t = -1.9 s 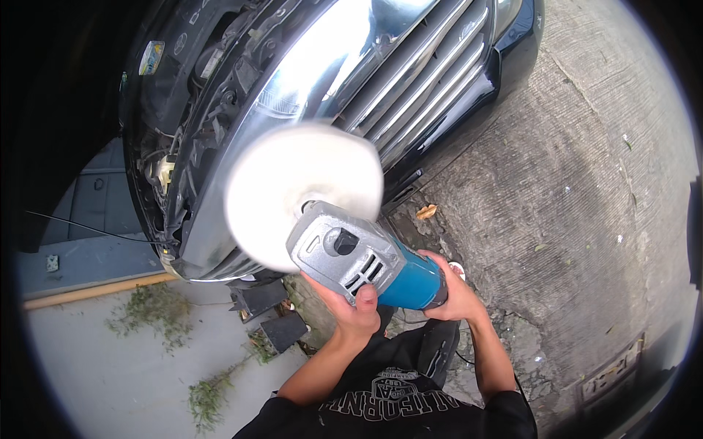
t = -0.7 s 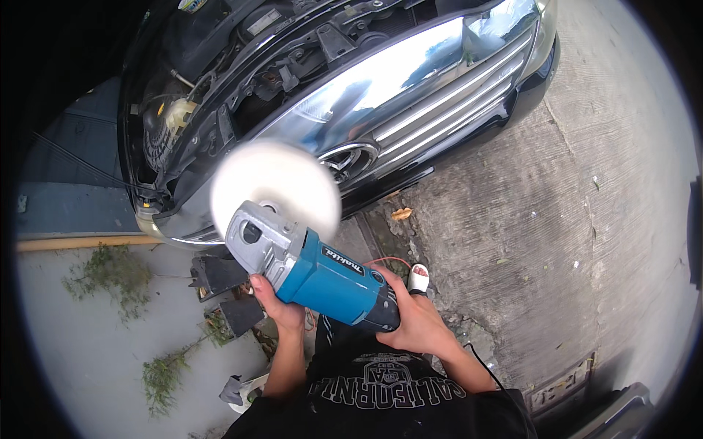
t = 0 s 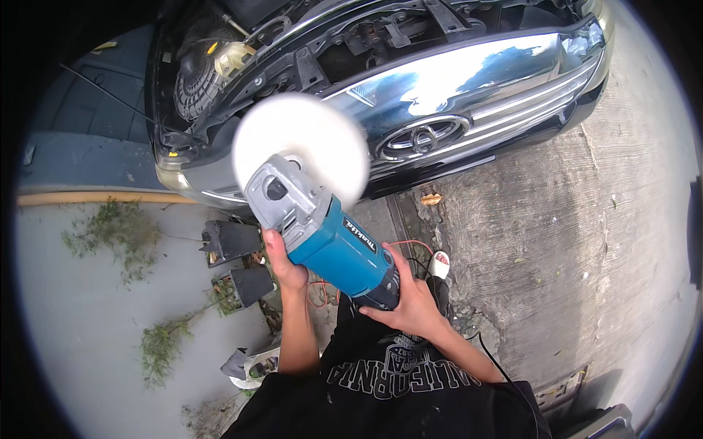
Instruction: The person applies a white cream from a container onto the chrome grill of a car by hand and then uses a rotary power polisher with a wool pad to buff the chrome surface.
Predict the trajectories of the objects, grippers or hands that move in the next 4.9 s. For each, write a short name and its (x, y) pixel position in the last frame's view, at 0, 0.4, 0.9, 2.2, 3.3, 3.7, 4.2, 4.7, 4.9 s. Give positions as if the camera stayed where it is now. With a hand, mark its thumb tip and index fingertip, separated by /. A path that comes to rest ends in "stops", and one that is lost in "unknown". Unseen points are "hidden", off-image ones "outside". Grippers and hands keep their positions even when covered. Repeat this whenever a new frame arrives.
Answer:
teal rotary polisher with wool pad: (311, 219) (279, 224) (314, 210) (274, 224) (326, 176) (307, 189) (270, 216) (289, 233) (332, 229)
left hand: (272, 228)/(282, 196) (234, 234)/(249, 202) (272, 224)/(276, 189) (265, 252)/(248, 223) (335, 216)/(291, 161) (298, 225)/(268, 180) (239, 245)/(237, 214) (238, 256)/(244, 223) (261, 256)/(275, 211)
right hand: (372, 311)/(396, 244) (338, 310)/(359, 245) (354, 308)/(382, 252) (327, 265)/(328, 222) (340, 245)/(364, 192) (339, 249)/(354, 197) (330, 264)/(333, 216) (363, 293)/(361, 236) (400, 313)/(411, 249)

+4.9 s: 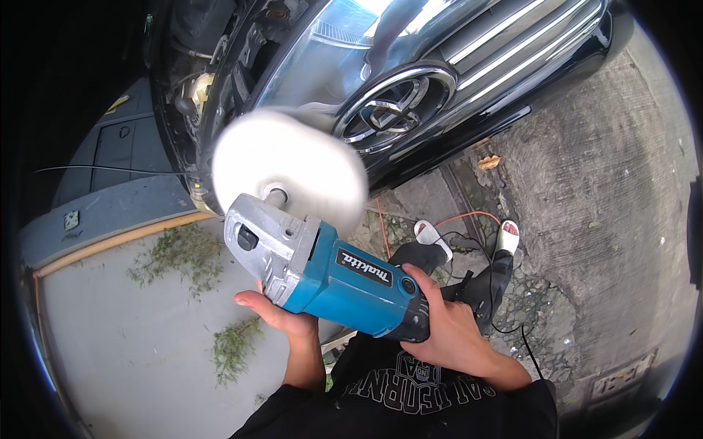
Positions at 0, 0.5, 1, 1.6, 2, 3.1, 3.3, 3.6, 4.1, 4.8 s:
teal rotary polisher with wool pad: (308, 255) (367, 211) (331, 244) (344, 210) (281, 259) (245, 254) (261, 256) (263, 261) (252, 266) (235, 259)
left hand: (228, 300)/(259, 240) (241, 261)/(284, 196) (237, 292)/(271, 233) (266, 234)/(288, 177) (246, 277)/(259, 252) (225, 265)/(236, 245) (234, 267)/(247, 244) (234, 269)/(248, 246) (222, 264)/(241, 247) (209, 259)/(226, 243)
right hand: (407, 336)/(415, 262) (440, 352)/(482, 263) (441, 351)/(460, 262) (421, 338)/(463, 259) (361, 323)/(356, 260) (298, 301)/(285, 256) (313, 317)/(307, 270) (313, 321)/(308, 274) (292, 331)/(289, 280) (274, 325)/(273, 274)

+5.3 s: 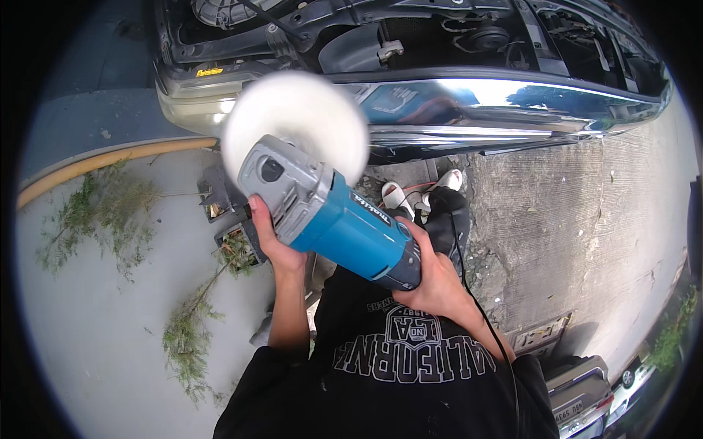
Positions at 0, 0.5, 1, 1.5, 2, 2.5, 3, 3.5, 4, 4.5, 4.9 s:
teal rotary polisher with wool pad: (316, 200) (392, 208) (340, 200) (454, 189) (485, 183) (361, 193) (457, 160) (505, 152) (487, 163) (501, 180) (559, 148)
left hand: (247, 201)/(272, 173) (356, 219)/(362, 186) (295, 219)/(301, 186) (442, 212)/(440, 175) (497, 210)/(484, 174) (318, 218)/(318, 182) (542, 252)/(531, 217) (589, 414)/(588, 407) (523, 253)/(504, 225) (519, 212)/(504, 172) (605, 189)/(584, 154)
right hand: (399, 287)/(406, 217) (441, 277)/(454, 225) (408, 253)/(410, 204) (481, 243)/(494, 199) (490, 238)/(506, 197) (422, 231)/(421, 184) (477, 245)/(492, 195) (505, 241)/(523, 193) (503, 251)/(516, 201) (502, 244)/(513, 192) (520, 224)/(535, 171)

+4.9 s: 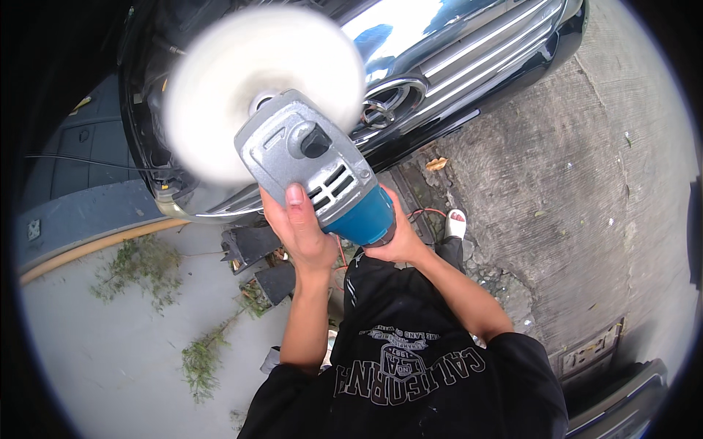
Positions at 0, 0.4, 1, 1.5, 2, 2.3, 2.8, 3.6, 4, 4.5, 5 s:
teal rotary polisher with wool pad: (308, 159) (277, 198) (264, 228) (329, 118) (281, 197) (280, 231) (381, 170) (272, 238) (339, 206) (521, 82) (444, 145)
left hand: (283, 187)/(291, 156) (253, 230)/(263, 198) (238, 258)/(241, 227) (308, 133)/(311, 105) (247, 225)/(254, 195) (244, 259)/(252, 229) (281, 202)/(331, 152) (230, 274)/(245, 236) (289, 253)/(300, 209) (517, 77)/(491, 66) (382, 169)/(372, 138)
right hand: (366, 248)/(371, 184) (353, 256)/(348, 200) (347, 262)/(334, 211) (366, 231)/(378, 162) (360, 258)/(355, 196) (371, 271)/(356, 214) (434, 297)/(468, 216) (373, 293)/(352, 221) (469, 274)/(445, 187) (578, 196)/(574, 124) (538, 205)/(516, 135)

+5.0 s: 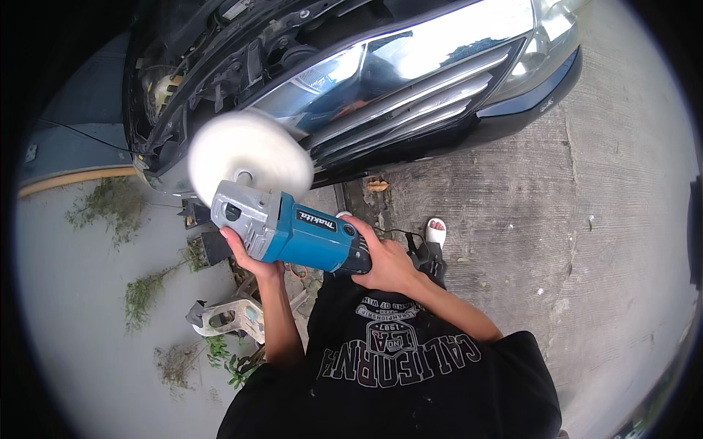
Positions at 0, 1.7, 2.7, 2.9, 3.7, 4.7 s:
teal rotary polisher with wool pad: (272, 217) (469, 158) (496, 147) (476, 168) (496, 156) (301, 217)
left hand: (219, 231)/(236, 200) (403, 132)/(426, 145) (460, 104)/(460, 105) (416, 139)/(427, 130) (430, 124)/(447, 115) (275, 246)/(263, 223)
right hand: (358, 273)/(352, 214) (489, 304)/(525, 224) (522, 330)/(558, 233) (526, 339)/(554, 234) (558, 332)/(579, 221) (395, 265)/(383, 206)

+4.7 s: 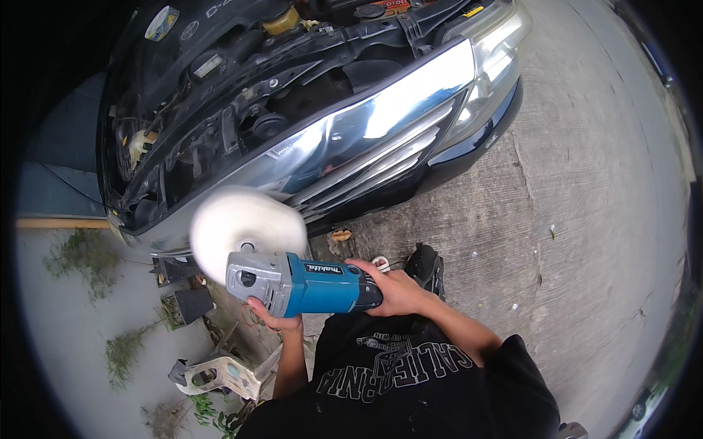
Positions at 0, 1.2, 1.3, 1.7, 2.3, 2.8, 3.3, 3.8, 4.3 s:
teal rotary polisher with wool pad: (280, 274) (461, 193) (468, 187) (526, 126) (478, 177) (480, 167) (462, 190) (489, 178) (473, 192)
left hand: (258, 303)/(245, 281) (403, 229)/(400, 199) (409, 222)/(403, 195) (506, 120)/(490, 120) (419, 225)/(410, 195) (425, 202)/(420, 176) (405, 242)/(395, 212) (448, 218)/(450, 194) (425, 231)/(416, 204)
right hand: (371, 308)/(353, 258) (570, 250)/(527, 174) (579, 243)/(533, 168) (619, 218)/(583, 145) (597, 224)/(543, 157) (608, 221)/(550, 147) (599, 212)/(529, 147) (615, 219)/(557, 145) (587, 232)/(537, 162)

